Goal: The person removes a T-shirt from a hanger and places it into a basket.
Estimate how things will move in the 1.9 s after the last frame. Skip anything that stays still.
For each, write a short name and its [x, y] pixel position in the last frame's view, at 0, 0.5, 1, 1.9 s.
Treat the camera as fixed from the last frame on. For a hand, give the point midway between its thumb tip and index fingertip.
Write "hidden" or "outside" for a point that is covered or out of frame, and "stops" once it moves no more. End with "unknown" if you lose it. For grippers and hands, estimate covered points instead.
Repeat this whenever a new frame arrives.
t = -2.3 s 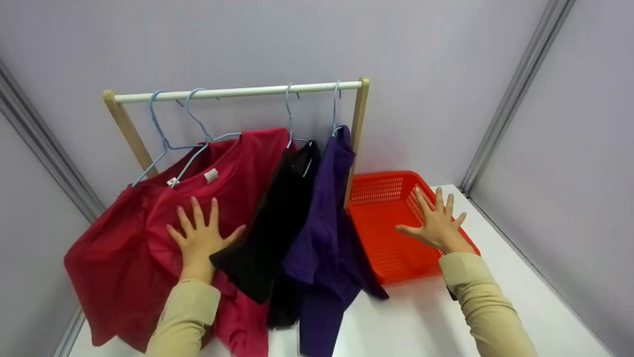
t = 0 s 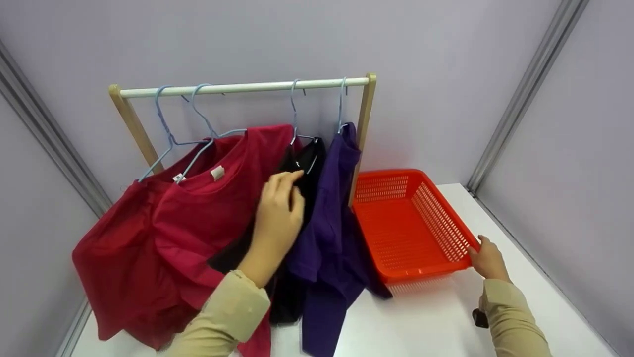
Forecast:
purple T-shirt: [334, 243] [335, 243] [333, 240] [326, 207]
light blue wire hanger: [341, 126] [341, 126] [339, 127] [326, 107]

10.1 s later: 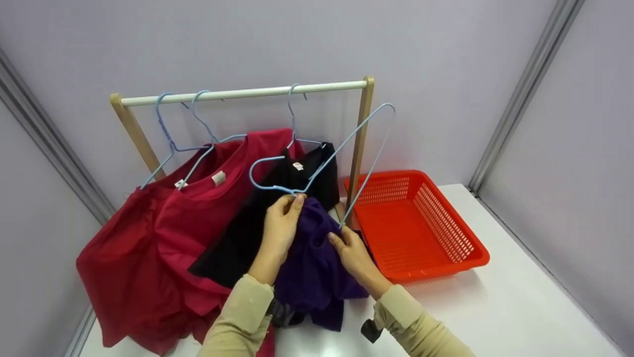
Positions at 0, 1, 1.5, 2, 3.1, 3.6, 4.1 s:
purple T-shirt: [315, 266] [312, 274] [320, 285] [327, 294] [330, 295] [326, 289] [350, 239]
light blue wire hanger: [322, 196] [320, 197] [316, 187] [306, 182] [304, 195] stops
left hand: [306, 195] [306, 200] [301, 190] [292, 183] [298, 184] [304, 183] [306, 182]
right hand: [328, 233] [321, 245] [328, 265] [343, 281] [342, 287] [343, 276] [361, 228]

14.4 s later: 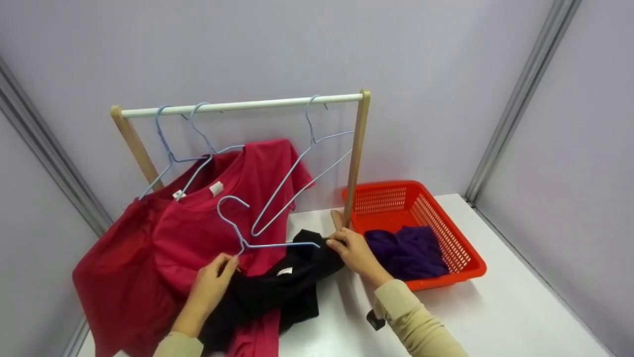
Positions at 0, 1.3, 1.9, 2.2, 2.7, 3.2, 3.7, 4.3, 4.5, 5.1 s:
black T-shirt: [275, 288] [278, 272] [276, 274] [274, 275] [277, 277] [288, 280] [296, 284] [296, 287] [295, 289] [299, 296]
light blue wire hanger: [247, 249] [235, 256] [237, 249] [240, 246] [261, 237] [277, 238] [284, 240] [284, 234] [281, 227] [271, 222]
left hand: [243, 258] [235, 245] [231, 240] [235, 235] [246, 226] [261, 227] [274, 230] [278, 229] [278, 228] [266, 220]
right hand: [326, 239] [366, 218] [360, 233] [351, 242] [315, 257] [281, 281] [280, 295] [286, 289] [289, 298] [308, 321]

